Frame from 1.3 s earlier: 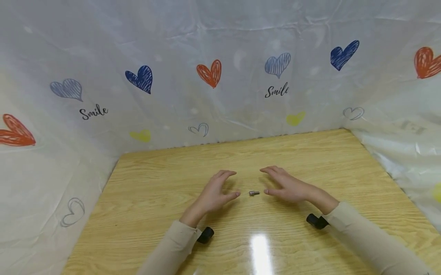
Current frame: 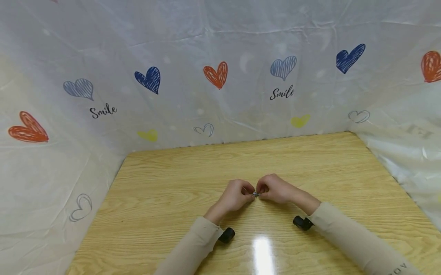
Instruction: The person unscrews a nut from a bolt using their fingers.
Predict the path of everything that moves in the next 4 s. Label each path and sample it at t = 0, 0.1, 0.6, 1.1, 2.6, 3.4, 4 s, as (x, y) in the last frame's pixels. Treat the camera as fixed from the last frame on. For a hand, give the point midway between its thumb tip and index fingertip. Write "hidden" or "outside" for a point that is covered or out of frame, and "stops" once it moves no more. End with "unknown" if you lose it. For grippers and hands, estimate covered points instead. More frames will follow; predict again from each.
silver metal bolt: (256, 195) (256, 195) (255, 196) (254, 189) (250, 183) stops
silver hex nut: (256, 195) (256, 195) (254, 196) (253, 189) (248, 183) stops
left hand: (242, 193) (242, 193) (241, 193) (239, 188) (235, 183) stops
right hand: (244, 193) (244, 194) (244, 195) (242, 189) (235, 184) (237, 182) (236, 178)

